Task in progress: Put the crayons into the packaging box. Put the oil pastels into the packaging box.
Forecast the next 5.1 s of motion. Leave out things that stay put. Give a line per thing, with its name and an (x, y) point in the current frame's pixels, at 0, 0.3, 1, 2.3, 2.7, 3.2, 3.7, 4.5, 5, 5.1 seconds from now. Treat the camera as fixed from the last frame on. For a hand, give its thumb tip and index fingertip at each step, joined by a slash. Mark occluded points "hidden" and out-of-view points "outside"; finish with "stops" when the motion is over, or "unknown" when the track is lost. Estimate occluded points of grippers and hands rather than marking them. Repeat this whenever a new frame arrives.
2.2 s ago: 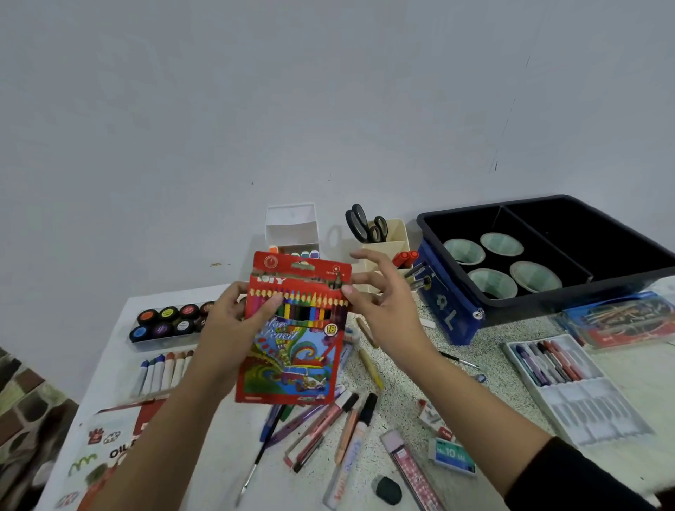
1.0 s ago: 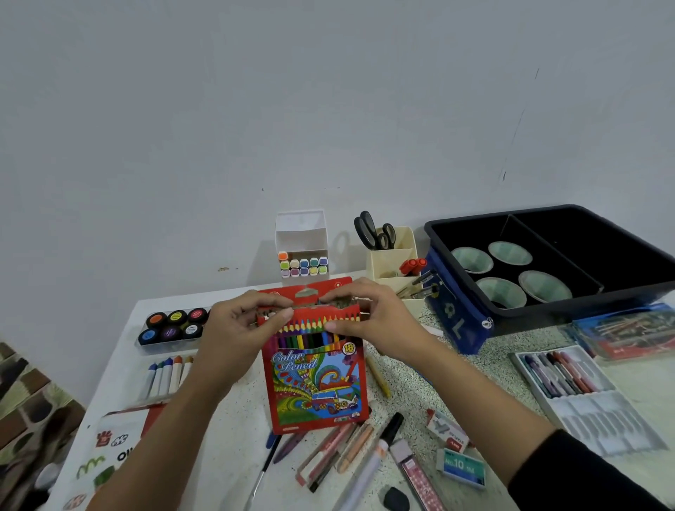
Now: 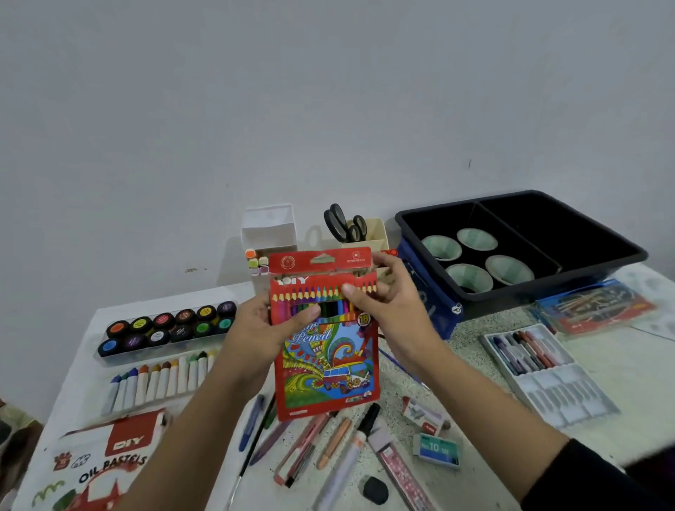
red color pencil box: (325, 333) (399, 343) (568, 337) (595, 382) stops
dark blue crayon: hidden hidden hidden (434, 381) (434, 381) (434, 381) (404, 357) (382, 359) (457, 342) (485, 338)
orange-brown crayon: hidden hidden hidden hidden (281, 397) (281, 397) (281, 397) (292, 390) (404, 340) (452, 351)
left hand: (316, 312)/(309, 298) (391, 311)/(386, 301) (584, 326)/(571, 321) (603, 374)/(572, 349) (578, 363)/(569, 358) (399, 393)/(406, 385) (305, 392)/(302, 379) (294, 387)/(291, 392) (405, 347)/(402, 344) (450, 352)/(446, 350)
right hand: (347, 288)/(363, 260) (420, 291)/(423, 279) (656, 289)/(636, 285) (644, 333)/(650, 321) (590, 338)/(587, 340) (463, 366)/(467, 366) (418, 359)/(409, 357) (382, 352)/(372, 336) (455, 334)/(449, 319) (483, 332)/(479, 318)

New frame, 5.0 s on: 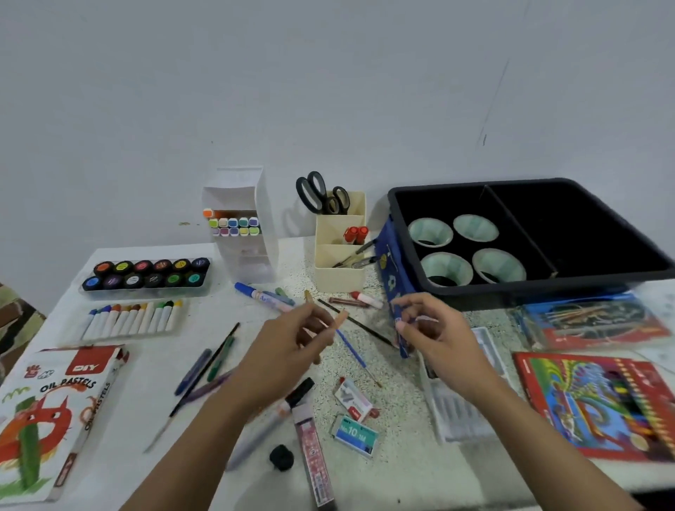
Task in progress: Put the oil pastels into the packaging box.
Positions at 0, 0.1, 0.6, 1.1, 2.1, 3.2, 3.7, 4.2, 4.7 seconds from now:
dark blue crayon: (401, 332) (434, 334) (482, 350) (477, 353) hidden hidden (477, 349) stops
orange-brown crayon: (337, 320) (382, 340) (456, 375) (457, 382) hidden hidden (488, 352) stops
slate blue crayon: (193, 371) (193, 371) (193, 371) (193, 371) (193, 371) (193, 371) (193, 371) (185, 361) (270, 340)
dark green crayon: (220, 358) (220, 358) (220, 358) (220, 358) (220, 358) (220, 358) (220, 358) (215, 362) (333, 340)
left hand: (335, 328)/(334, 325) (380, 341)/(378, 339) (472, 356)/(465, 369) (475, 365)/(463, 363) (511, 355)/(495, 336) (345, 362)/(352, 351) (194, 366)/(193, 352) (180, 362)/(184, 356) (259, 329)/(260, 327)
right hand: (398, 323)/(394, 307) (432, 327)/(429, 311) (480, 344)/(481, 328) (479, 356)/(477, 345) (507, 346)/(498, 330) (412, 342)/(404, 339) (243, 356)/(225, 359) (225, 360)/(210, 362) (332, 327)/(324, 311)

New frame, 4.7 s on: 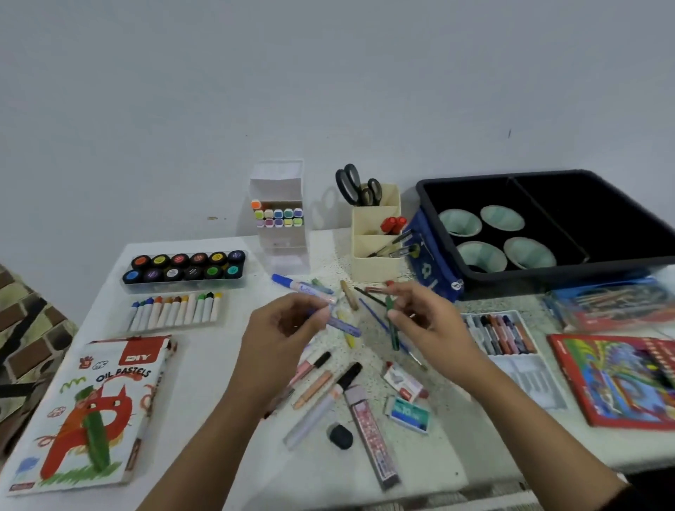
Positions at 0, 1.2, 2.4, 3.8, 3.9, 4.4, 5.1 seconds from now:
slate blue crayon: (337, 323) (481, 390) (484, 397) stops
dark green crayon: (392, 323) (497, 389) (494, 396) stops
light blue crayon: hidden hidden hidden (430, 323) (461, 340) (509, 376) (507, 384)
ochre crayon: (349, 294) (349, 294) (349, 294) (453, 316) (481, 332) (515, 377) (520, 384)
white marker with blue cap: (303, 288) (303, 288) (313, 289) (253, 336) stops
left hand: (326, 313)/(328, 311) (489, 381)/(483, 360) (333, 298)/(331, 285) (435, 321)/(431, 319) (468, 339)/(461, 329) (521, 377)/(510, 351) (520, 369)/(504, 371)
right hand: (390, 311)/(383, 296) (494, 374)/(486, 358) (413, 329)/(407, 328) (454, 317)/(447, 291) (483, 327)/(475, 305) (517, 371)/(504, 347) (516, 384)/(512, 356)

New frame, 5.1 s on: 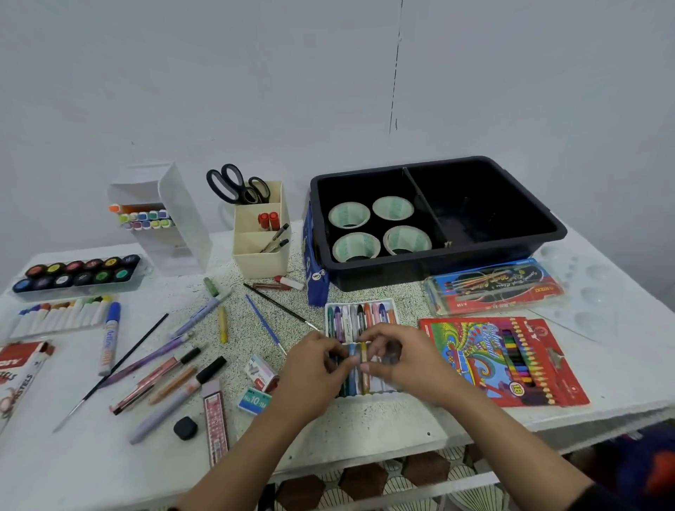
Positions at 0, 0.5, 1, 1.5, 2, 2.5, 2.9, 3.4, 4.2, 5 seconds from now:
light blue crayon: (351, 369) (353, 375) (351, 375) (342, 323) (349, 334) (346, 333) (342, 327) (347, 333) (351, 373) (355, 387)
ochre crayon: (365, 369) (364, 375) stops
left hand: (360, 354)/(351, 357) (357, 361)/(348, 366) (349, 354)/(340, 365) (333, 313)/(339, 318) (342, 323)/(351, 329) (340, 331)/(349, 334) (334, 315)/(339, 317) (344, 336)/(344, 329) (349, 349)/(345, 335) (362, 374)/(358, 362)
right hand: (357, 369)/(358, 342) (354, 377)/(354, 348) (354, 376)/(360, 373) (360, 356)/(355, 328) (356, 353)/(348, 327) (356, 353)/(355, 344) (360, 346)/(352, 329) (370, 339)/(363, 336) (350, 382)/(357, 380) (356, 389)/(355, 357)

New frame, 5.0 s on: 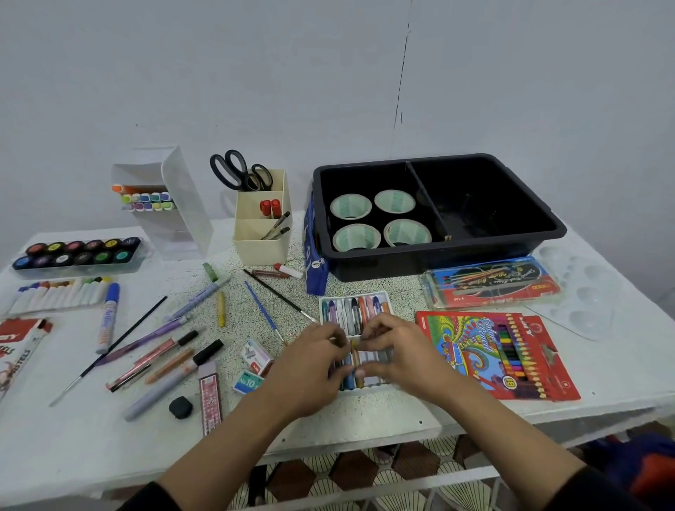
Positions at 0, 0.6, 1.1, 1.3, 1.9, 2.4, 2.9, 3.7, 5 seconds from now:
light blue crayon: (349, 375) (337, 368) stops
yellow crayon: (220, 309) (220, 309) (220, 309) (220, 307) (217, 302) (269, 307) (344, 351) (352, 359) (346, 366)
dark brown crayon: (270, 274) (270, 274) (270, 274) (270, 274) (258, 270) (310, 297) (365, 348) (359, 359) (353, 366)
left hand: (357, 362)/(353, 350) (350, 368)/(344, 350) (312, 343)/(322, 338) (227, 314)/(247, 310) (221, 309)/(226, 304) (278, 297)/(279, 283) (360, 345)/(349, 329) (360, 365)/(357, 341) (185, 314)/(188, 311)
right hand: (350, 375)/(350, 346) (346, 371)/(347, 346) (328, 323)/(319, 315) (295, 296)/(285, 287) (265, 275)/(258, 267) (308, 290)/(308, 279) (368, 357)/(369, 354) (366, 371)/(355, 369) (284, 313)/(273, 306)

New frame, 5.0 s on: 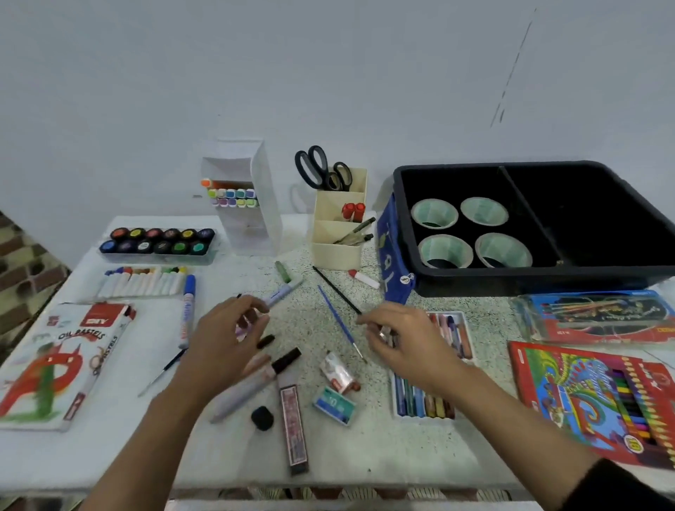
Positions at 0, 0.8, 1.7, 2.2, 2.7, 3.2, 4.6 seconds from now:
peach crayon: (256, 365) (241, 366) (348, 315) (429, 386) (452, 379) (457, 390) hidden
light green crayon: (283, 272) (275, 272) (382, 322) (455, 382) (468, 389) (474, 393) hidden
left hand: (265, 319)/(269, 317) (250, 355)/(240, 354) (347, 322)/(343, 333) (433, 384)/(432, 363) (460, 375)/(460, 350) (459, 411)/(472, 404) (379, 358)/(376, 347)
right hand: (368, 330)/(355, 321) (274, 269)/(271, 273) (384, 318)/(380, 300) (453, 370)/(448, 354) (466, 376)/(460, 366) (461, 380)/(457, 361) (440, 373)/(432, 364)

